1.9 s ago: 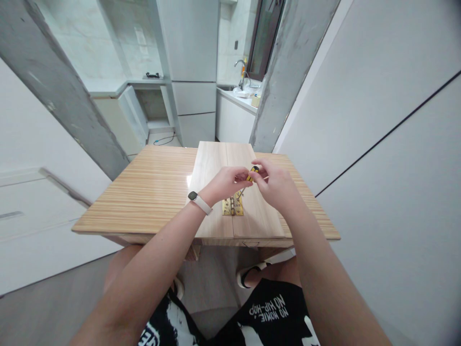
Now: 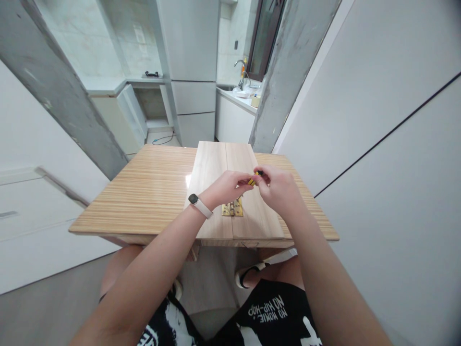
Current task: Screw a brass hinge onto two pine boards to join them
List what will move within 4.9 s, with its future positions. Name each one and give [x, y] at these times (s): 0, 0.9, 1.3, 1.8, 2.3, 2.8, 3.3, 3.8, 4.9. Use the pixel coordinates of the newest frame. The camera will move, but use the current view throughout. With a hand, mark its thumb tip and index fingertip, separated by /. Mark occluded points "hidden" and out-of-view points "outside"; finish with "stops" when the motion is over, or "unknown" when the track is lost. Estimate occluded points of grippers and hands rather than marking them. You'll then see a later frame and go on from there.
yellow and black screwdriver: [251, 182] [272, 180] [286, 185] [280, 187] [268, 187] [260, 188] [239, 184] [238, 185] [229, 181]
small dark screw: hidden hidden hidden [230, 188] [227, 199] stops
left hand: [253, 187]/[257, 188] [241, 192]/[244, 192] [245, 189]/[246, 192] [229, 189]/[230, 188] [226, 201]/[228, 201] stops
right hand: [255, 176]/[251, 175] [266, 175]/[270, 180] [281, 180]/[284, 182] [275, 182]/[278, 184] [263, 184]/[266, 184] [253, 185]/[256, 185] [231, 184]/[235, 186] [230, 183]/[235, 186] [231, 170]/[223, 165]

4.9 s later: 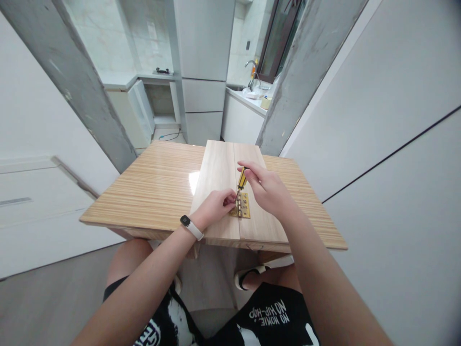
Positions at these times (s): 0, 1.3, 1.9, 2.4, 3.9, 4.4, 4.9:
left hand: [235, 205]/[239, 202] [235, 196]/[237, 192] [242, 188]/[241, 186] [242, 191]/[245, 188] [244, 189]/[248, 188] [245, 188]/[245, 187] [244, 189]/[244, 185]
right hand: [245, 171]/[236, 165] [233, 176]/[236, 174] [239, 175]/[235, 164] [241, 177]/[240, 168] [244, 176]/[237, 170] [243, 176]/[235, 165] [239, 176]/[236, 172]

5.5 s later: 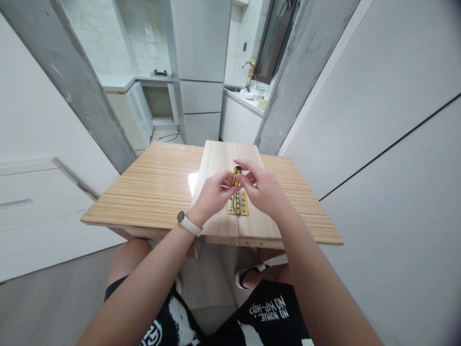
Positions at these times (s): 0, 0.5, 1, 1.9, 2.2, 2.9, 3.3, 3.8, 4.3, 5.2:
right hand: [239, 176]/[233, 167] [236, 175]/[240, 177] [240, 174]/[232, 168] [235, 176]/[236, 169] [241, 175]/[235, 171] [232, 178]/[237, 175] [239, 177]/[231, 170] [234, 177]/[234, 172] [238, 180]/[231, 171] [234, 178]/[242, 182]

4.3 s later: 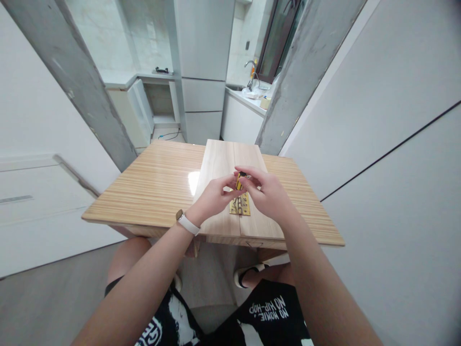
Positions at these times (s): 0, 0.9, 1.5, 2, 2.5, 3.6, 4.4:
right hand: [241, 179]/[234, 170] [237, 178]/[245, 181] [238, 176]/[240, 168] [237, 177]/[241, 176] [243, 190]/[253, 186] [251, 187]/[252, 179] [239, 181]/[230, 170]

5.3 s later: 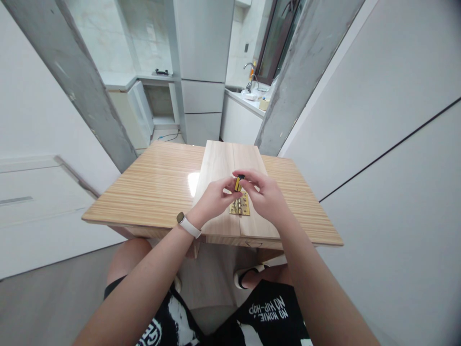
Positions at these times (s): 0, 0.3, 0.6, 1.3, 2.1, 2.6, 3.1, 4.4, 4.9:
right hand: [242, 182]/[234, 175] [239, 183]/[236, 177] [235, 181]/[241, 183] [241, 181]/[229, 172] [241, 181]/[240, 177] [243, 178]/[236, 166] [242, 180]/[236, 174] [243, 180]/[235, 176] [237, 180]/[243, 179]

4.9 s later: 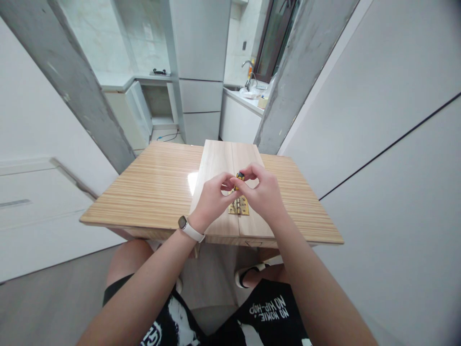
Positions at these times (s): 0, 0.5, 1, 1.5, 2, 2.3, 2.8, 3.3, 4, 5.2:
right hand: [235, 179]/[240, 179] [235, 178]/[236, 174] [240, 181]/[230, 177] [234, 181]/[233, 176] [232, 180]/[239, 181] [239, 179]/[231, 173] [233, 178]/[238, 179] [232, 180]/[239, 181] [236, 182]/[235, 179] [235, 185]/[227, 179]

